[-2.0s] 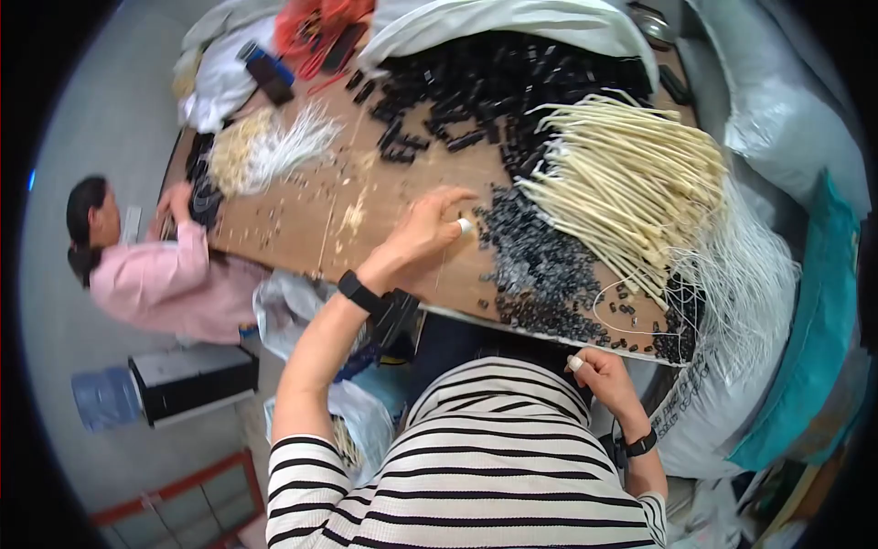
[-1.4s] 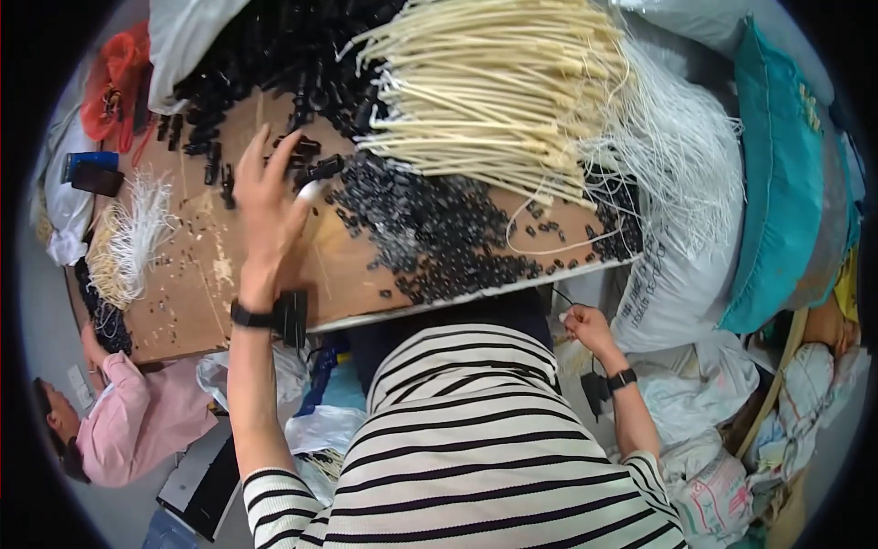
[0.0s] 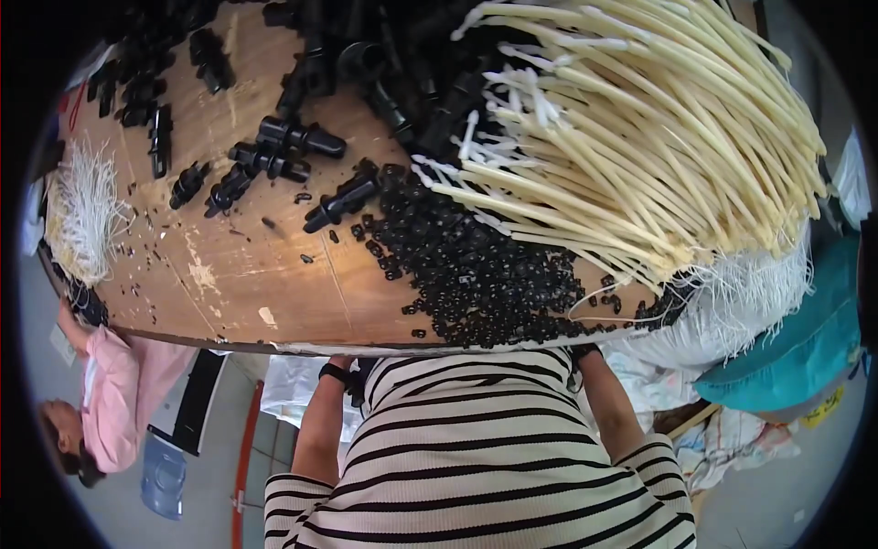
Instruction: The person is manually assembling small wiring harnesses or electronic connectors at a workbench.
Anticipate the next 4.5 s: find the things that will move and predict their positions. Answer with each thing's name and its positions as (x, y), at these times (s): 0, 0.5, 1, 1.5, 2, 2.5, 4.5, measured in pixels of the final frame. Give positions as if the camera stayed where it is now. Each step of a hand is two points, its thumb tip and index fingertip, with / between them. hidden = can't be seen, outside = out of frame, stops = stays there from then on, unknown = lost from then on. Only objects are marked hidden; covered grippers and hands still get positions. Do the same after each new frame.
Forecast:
black plastic connector: (340, 200) (340, 200) (340, 200) (340, 200) (354, 223) (344, 243) (432, 298)
cream stick with white wire: hidden hidden hidden hidden (558, 219) (489, 246) (399, 284)
left hand: (357, 330)/(359, 317) (335, 340)/(334, 322) (378, 336)/(387, 325) (443, 235)/(501, 226) (344, 206)/(364, 174) (357, 222)/(353, 186) (406, 278)/(430, 250)
right hand: (545, 318)/(547, 305) (548, 364)/(556, 353) (561, 344)/(563, 317) (576, 246)/(590, 228) (595, 235)/(596, 230) (518, 280)/(511, 260) (467, 286)/(463, 274)

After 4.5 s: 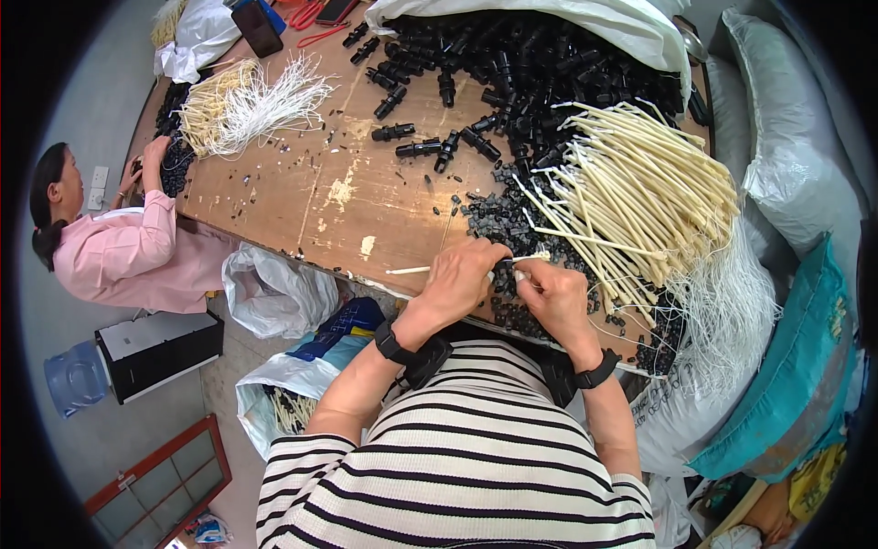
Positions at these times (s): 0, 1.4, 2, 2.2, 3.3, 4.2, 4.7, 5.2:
black plastic connector: (501, 266) hidden (517, 285) (516, 283) (505, 269) (343, 186) stops
black plastic connector: (418, 148) (418, 148) (418, 148) (418, 148) (418, 148) (418, 148) (451, 187) (467, 213)
cream stick with white wire: (473, 266) (469, 284) (480, 284) (480, 272) (467, 267) (329, 221) stops
cream stick with white wire: hidden hidden hidden hidden hidden (586, 239) (550, 225) (469, 263)
left hand: (478, 268)/(502, 250) (493, 278)/(503, 278) (458, 212)/(462, 202) (506, 252)/(512, 238) (500, 277)/(517, 253) (426, 185)/(428, 151) (450, 194)/(458, 170) (505, 280)/(525, 265)
right hand: (521, 274)/(521, 266) (517, 286)/(508, 274) (535, 268)/(532, 275) (529, 255)/(529, 263) (535, 281)/(528, 261) (577, 261)/(590, 257) (575, 259)/(574, 246) (538, 267)/(541, 260)

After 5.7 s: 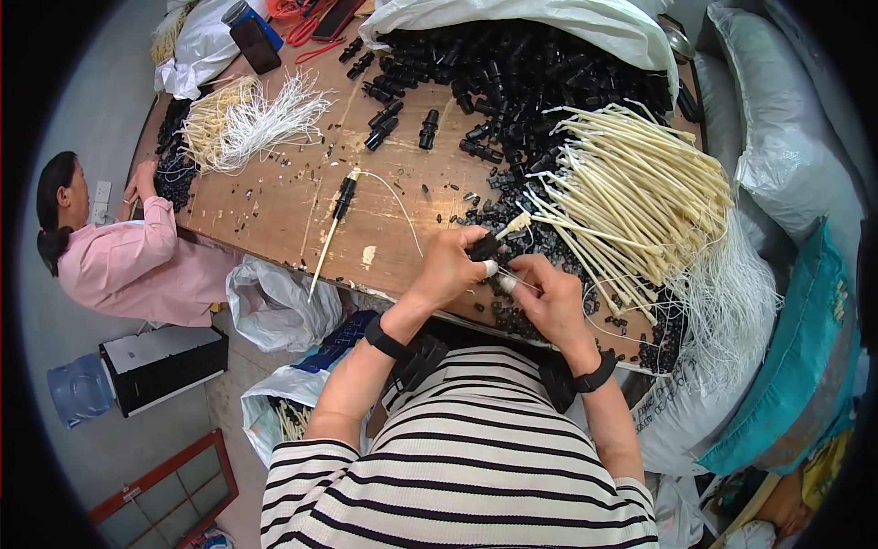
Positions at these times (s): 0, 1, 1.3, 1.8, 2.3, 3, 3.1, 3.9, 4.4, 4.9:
black plastic connector: (483, 247) (503, 278) (509, 288) (505, 276) (501, 264) (508, 275) (504, 274) (474, 269) (485, 275) hidden
cream stick with white wire: (460, 261) (462, 272) (476, 293) (473, 272) (473, 274) (452, 279) (443, 278) (430, 276) (446, 283) (417, 272)
left hand: (496, 263)/(502, 249) (492, 279)/(501, 270) (467, 245)/(478, 228) (503, 264)/(506, 251) (507, 270)/(514, 255) (502, 281)/(511, 259) (498, 279)/(505, 257) (476, 272)/(483, 253) (483, 283)/(488, 262) (468, 277)/(487, 268)
right hand: (508, 281)/(511, 269) (518, 281)/(514, 270) (522, 279)/(515, 271) (527, 262)/(524, 267) (522, 268)/(522, 271) (539, 288)/(523, 267) (537, 287)/(521, 267) (517, 281)/(501, 260) (519, 289)/(505, 271) (496, 278)/(497, 271)

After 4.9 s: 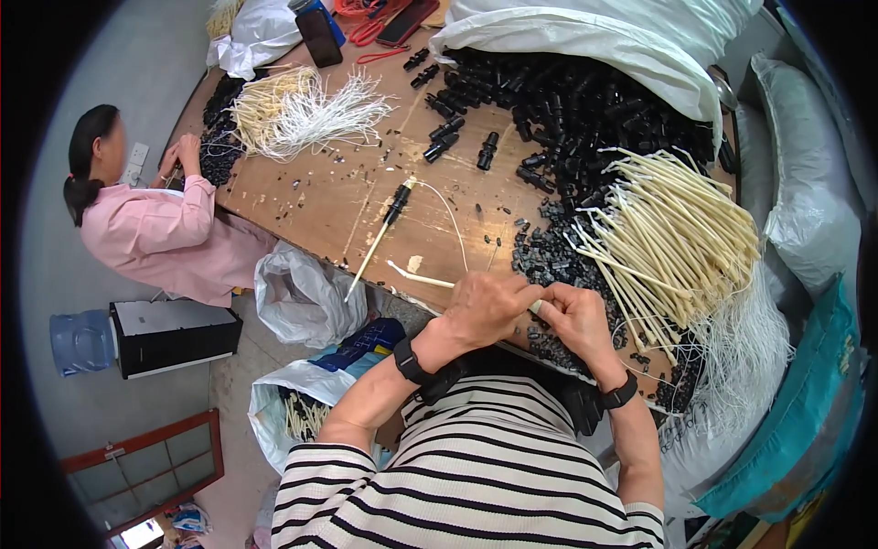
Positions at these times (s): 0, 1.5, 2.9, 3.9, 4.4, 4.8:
black plastic connector: (487, 151) (514, 241) (541, 284) (548, 301) (551, 310) (567, 303)
cream stick with white wire: (464, 288) (368, 228) stops
cream stick with white wire: hidden (570, 281) (510, 283) (535, 289) (524, 311) (536, 301)
left hand: (510, 300)/(530, 294) (516, 246)/(528, 233) (521, 290)/(545, 269) (545, 296)/(545, 284) (531, 263)/(540, 249) (528, 244)/(548, 220)
right hand: (536, 304)/(536, 298) (588, 304)/(584, 284) (567, 301)/(569, 293) (562, 300)/(564, 292) (566, 301)/(563, 295) (581, 294)/(578, 294)

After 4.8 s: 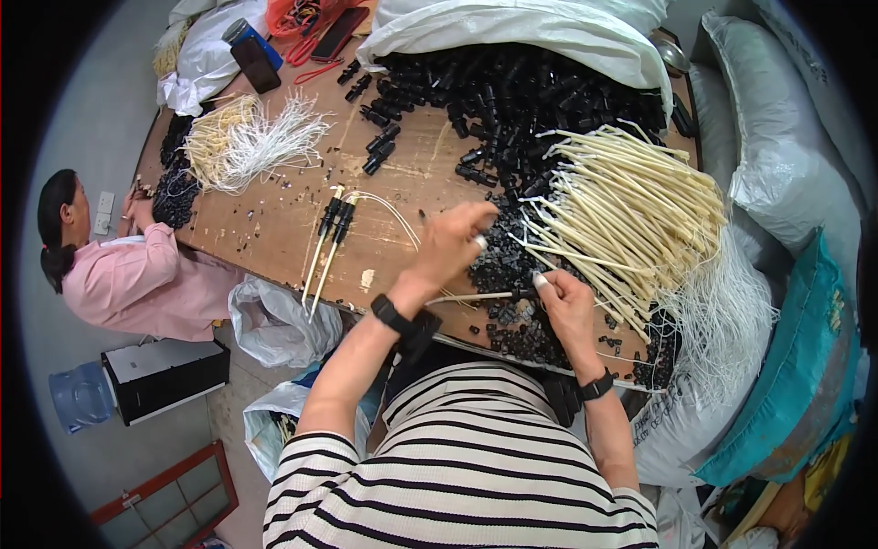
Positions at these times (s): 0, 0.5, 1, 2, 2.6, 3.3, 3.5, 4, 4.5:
black plastic connector: (524, 294) (516, 290) (506, 287) (349, 227) stops
black plastic connector: (476, 176) (476, 176) (476, 176) hidden (469, 232) (464, 259) (499, 268) (495, 279) (502, 286)
cream stick with white wire: (491, 296) (485, 291) (481, 291) (341, 261) stops
cream stick with white wire: hidden hidden hidden (571, 279) (537, 276) (446, 273) (475, 285) (458, 280) (473, 295)
left hand: (475, 240)/(492, 213) (510, 275)/(519, 260) (507, 294)/(518, 271) (472, 193)/(472, 168) (463, 236)/(475, 217) (470, 267)/(474, 257) (497, 274)/(499, 267) (473, 283)/(495, 264) (492, 296)/(504, 279)
right hand: (537, 282)/(536, 283) (524, 279)/(522, 279) (535, 299)/(527, 282) (581, 289)/(585, 282) (555, 295)/(547, 274) (573, 308)/(580, 310) (508, 309)/(511, 295) (519, 287)/(518, 278) (512, 301)/(511, 290)

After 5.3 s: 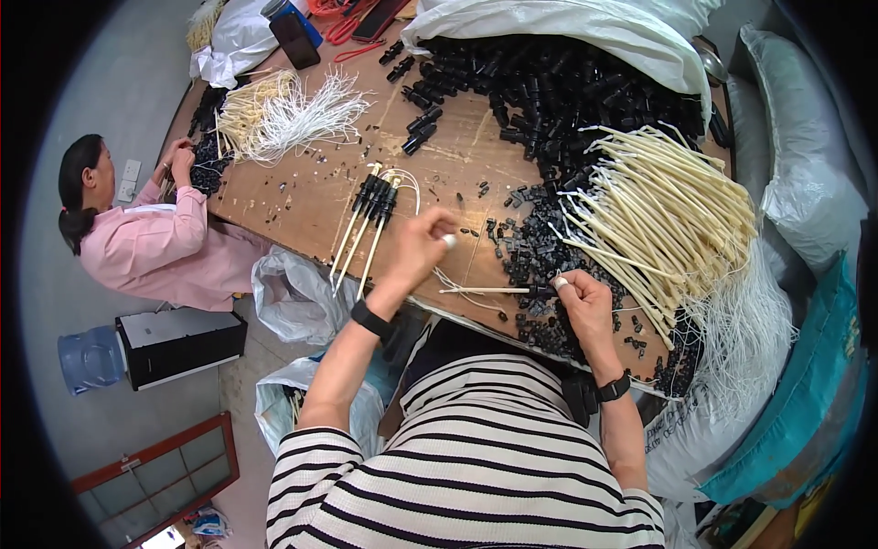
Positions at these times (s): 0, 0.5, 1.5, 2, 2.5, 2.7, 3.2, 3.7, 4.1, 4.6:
black plastic connector: (543, 290) (542, 290) (536, 282) (523, 273) (351, 194) (343, 196) stops
black plastic connector: (424, 119) (424, 119) (424, 119) (424, 119) (424, 119) (424, 119) (482, 202) (507, 232) (520, 273) (479, 246)
cream stick with white wire: (510, 290) (515, 287) (502, 288) (478, 275) (341, 227) (331, 228) stops
cream stick with white wire: hidden hidden hidden hidden hidden (605, 265) (585, 256) (537, 291) (538, 288) (465, 259)
left hand: (451, 237)/(456, 219) (510, 252)/(524, 226) (531, 289)/(546, 267) (511, 279)/(524, 259) (353, 207)/(345, 179) (404, 178)/(413, 144) (481, 198)/(482, 183) (503, 240)/(511, 219) (500, 273)/(519, 267) (484, 260)/(487, 245)
right hand: (558, 282)/(555, 287) (552, 277)/(549, 284) (565, 290)/(559, 277) (530, 285)/(536, 280) (518, 294)/(514, 274) (605, 273)/(606, 262) (600, 283)/(601, 268) (561, 309)/(552, 293) (556, 312)/(549, 285) (618, 294)/(609, 305)

